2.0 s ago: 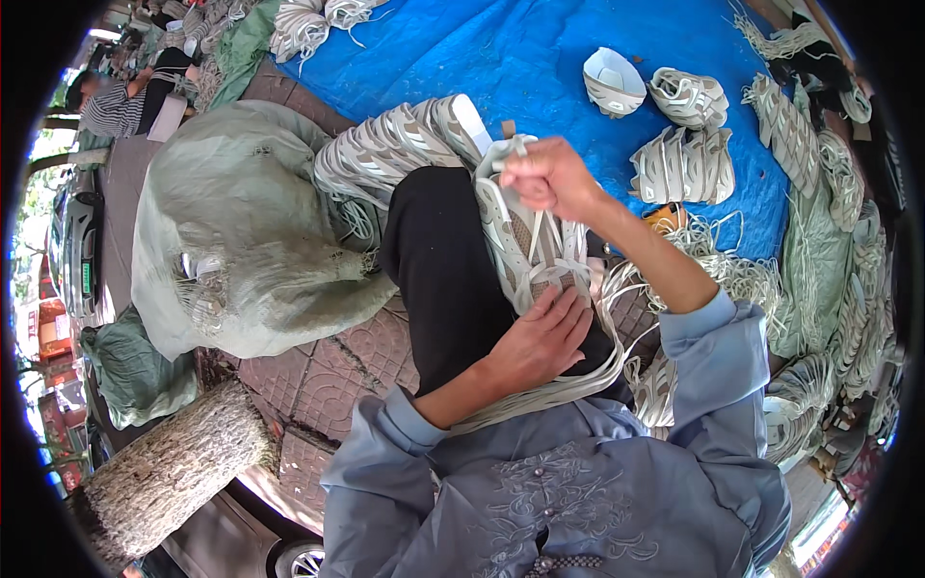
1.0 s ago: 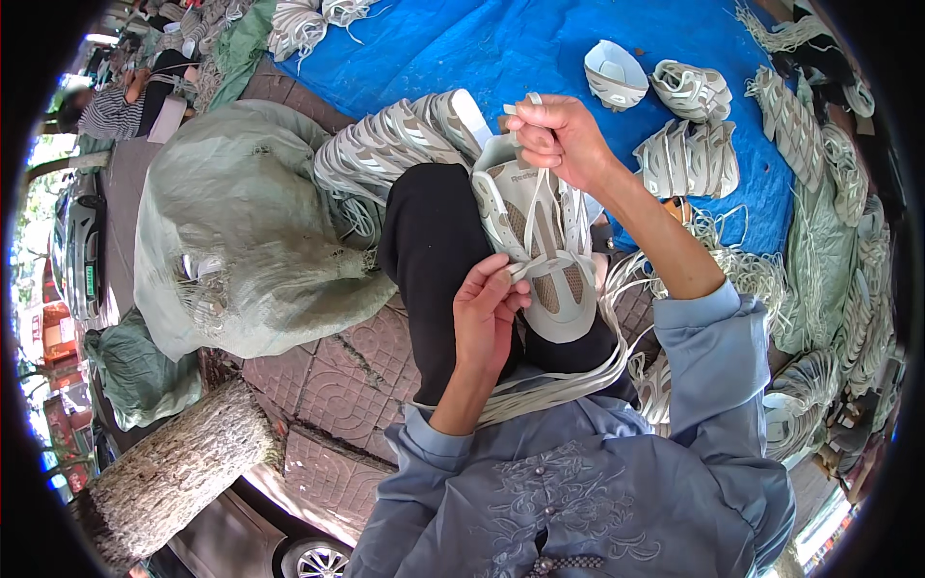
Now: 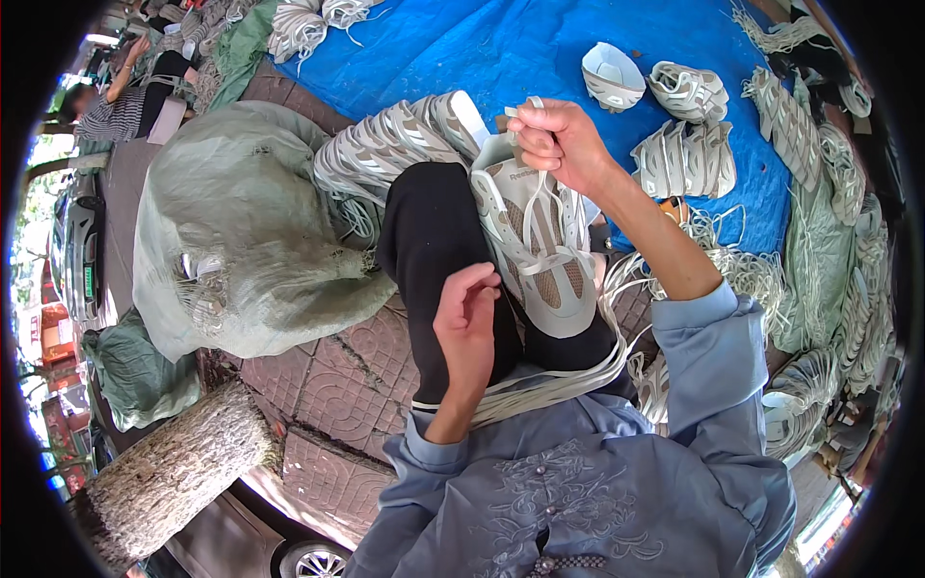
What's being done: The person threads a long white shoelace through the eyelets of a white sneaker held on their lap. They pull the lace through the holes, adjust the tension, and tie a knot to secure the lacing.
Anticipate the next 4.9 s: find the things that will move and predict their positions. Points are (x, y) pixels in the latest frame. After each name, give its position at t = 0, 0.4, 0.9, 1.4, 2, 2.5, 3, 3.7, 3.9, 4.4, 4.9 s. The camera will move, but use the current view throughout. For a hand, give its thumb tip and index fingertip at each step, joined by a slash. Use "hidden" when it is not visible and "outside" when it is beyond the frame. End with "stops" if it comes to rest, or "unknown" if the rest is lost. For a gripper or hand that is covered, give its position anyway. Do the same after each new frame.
long white shoelace: (538, 220) (536, 216) (539, 213) (534, 208) (526, 198) (519, 187) (531, 218) (530, 219) (530, 218) (530, 214) (531, 223)
left hand: (497, 292)/(495, 265) (525, 276)/(529, 262) (499, 263)/(507, 255) (578, 343)/(584, 311) (546, 354)/(559, 338) (530, 169)/(540, 187) (525, 165)/(531, 187) (520, 161)/(529, 184) (520, 159)/(528, 183) (525, 161)/(523, 184) (527, 152)/(517, 168)
right hand: (521, 107)/(516, 127) (513, 111)/(508, 133) (520, 106)/(512, 125) (483, 101)/(480, 123) (471, 48)/(466, 69) (504, 106)/(515, 104) (579, 275)/(583, 267) (595, 271)/(577, 236) (588, 266)/(569, 238) (588, 236)/(585, 220) (506, 205)/(493, 197)

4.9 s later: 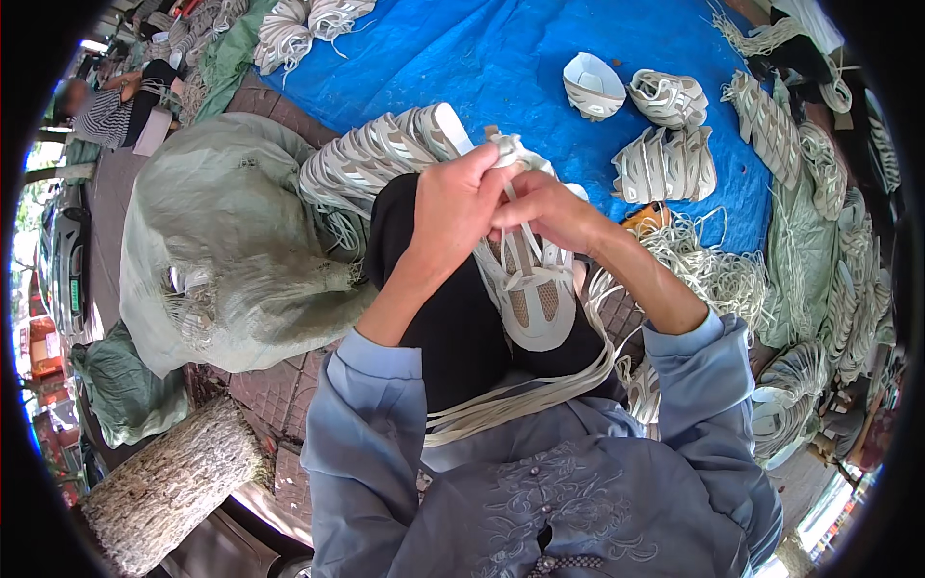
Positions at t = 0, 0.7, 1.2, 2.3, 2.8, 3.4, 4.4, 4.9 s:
long white shoelace: (517, 231) (505, 208) (503, 194) (553, 195) (591, 199) (594, 216) (527, 262) (526, 266)
left hand: (513, 163)/(503, 178) (566, 370)/(570, 341) (511, 218)/(521, 210) (520, 223)/(509, 206) (539, 214)/(529, 210) (544, 168)/(524, 180) (124, 233)/(131, 220) (111, 368)/(112, 363)
right hand: (493, 214)/(480, 208) (454, 96)/(449, 125) (448, 89)/(428, 121) (618, 78)/(579, 71) (700, 91)/(670, 67) (729, 137)/(705, 112) (818, 130)/(808, 113) unknown

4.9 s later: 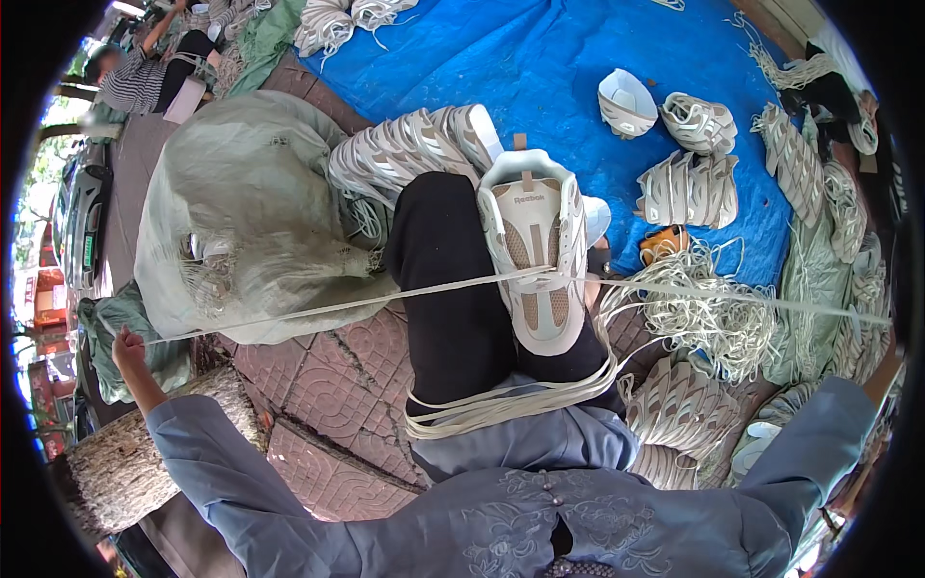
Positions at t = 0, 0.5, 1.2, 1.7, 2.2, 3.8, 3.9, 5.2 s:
white and beige sneaker upper: (538, 253) (538, 253) (538, 253) (538, 253) (538, 253) (536, 253) (536, 253) (518, 254)
long white shoelace: (542, 275) (543, 284) (540, 274) (538, 287) (530, 297) (526, 283) (526, 283) (504, 292)
left hand: (118, 325)/(120, 320) (96, 353)/(97, 352) (108, 371)/(110, 370) (107, 392)/(109, 383) (135, 336)/(137, 327) (506, 288)/(506, 286) (506, 288)/(505, 285) (490, 266)/(484, 271)

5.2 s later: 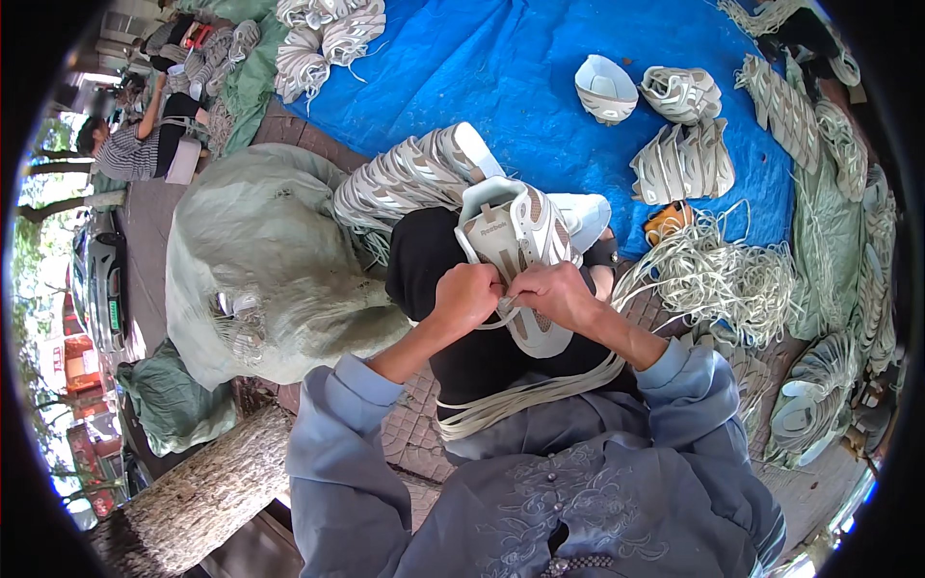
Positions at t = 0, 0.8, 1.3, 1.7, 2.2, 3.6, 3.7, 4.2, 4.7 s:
long white shoelace: (512, 305) (538, 282) (544, 284) (548, 281) (540, 278) (524, 272) (522, 270) (503, 281) (525, 274)
left hand: (495, 282)/(491, 288) (521, 262)/(523, 260) (533, 263)/(539, 267) (538, 265)/(539, 269) (533, 258)/(535, 258) (291, 288)/(284, 276) (405, 286)/(400, 263) (427, 291)/(430, 294) (542, 296)/(525, 283)
right hand: (521, 298)/(517, 294) (558, 273)/(560, 271) (561, 274)/(568, 275) (555, 273)/(558, 280) (550, 267)/(555, 261) (655, 161)/(650, 140) (588, 221)/(577, 206) (538, 259)/(533, 260) (540, 261)/(532, 259)

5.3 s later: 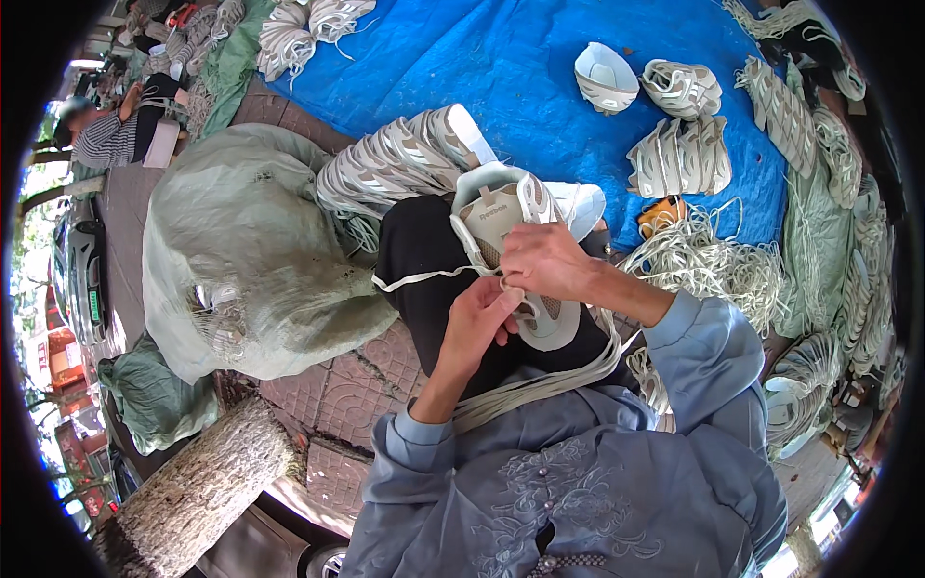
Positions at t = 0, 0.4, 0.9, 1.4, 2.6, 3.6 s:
long white shoelace: (506, 280) (507, 275) (506, 274) (532, 256) (523, 265) (520, 264)
left hand: (512, 294)/(514, 294) (485, 292)/(495, 295) (468, 283)/(473, 286) (477, 274)/(477, 275) (487, 260)/(484, 255) (376, 265)/(377, 263)
right hand: (515, 276)/(518, 274) (541, 259)/(531, 255) (550, 246)/(545, 243) (639, 140)/(639, 139) (571, 264)/(573, 264) (580, 247)/(566, 219)

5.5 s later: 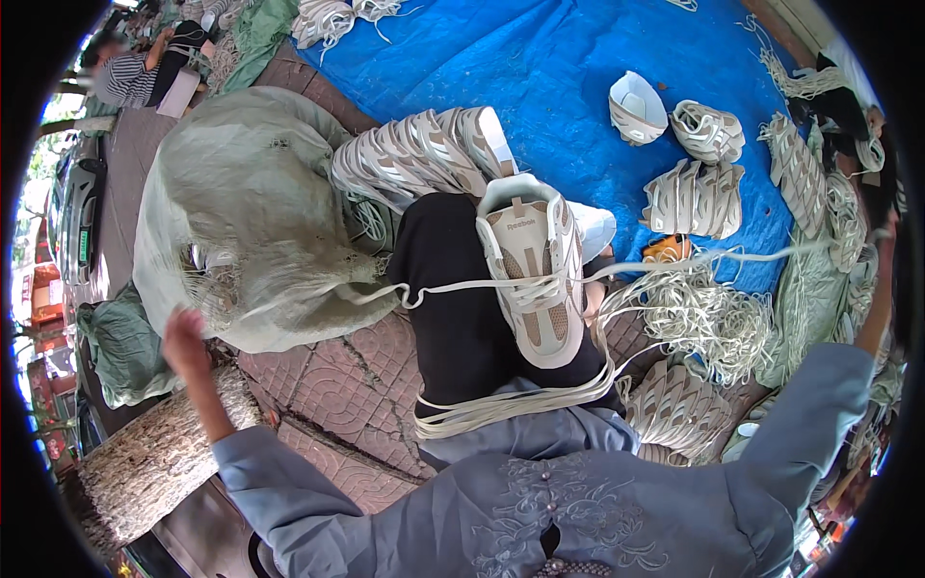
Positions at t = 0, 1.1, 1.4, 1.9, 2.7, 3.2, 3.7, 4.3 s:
white and beige sneaker upper: (535, 272) (542, 270) (535, 268) (526, 266) (523, 271) (519, 269) (516, 271) (512, 274)
long white shoelace: (538, 285) (523, 295) (528, 290) (518, 304) (546, 289) (547, 286) (542, 287) (535, 290)
left hand: (185, 313)/(183, 304) (502, 299)/(508, 282) (501, 294)/(495, 285) (499, 280)/(493, 276) (534, 258)/(529, 258) (538, 259)/(535, 261) (541, 258)/(543, 259) (529, 268)/(524, 270)

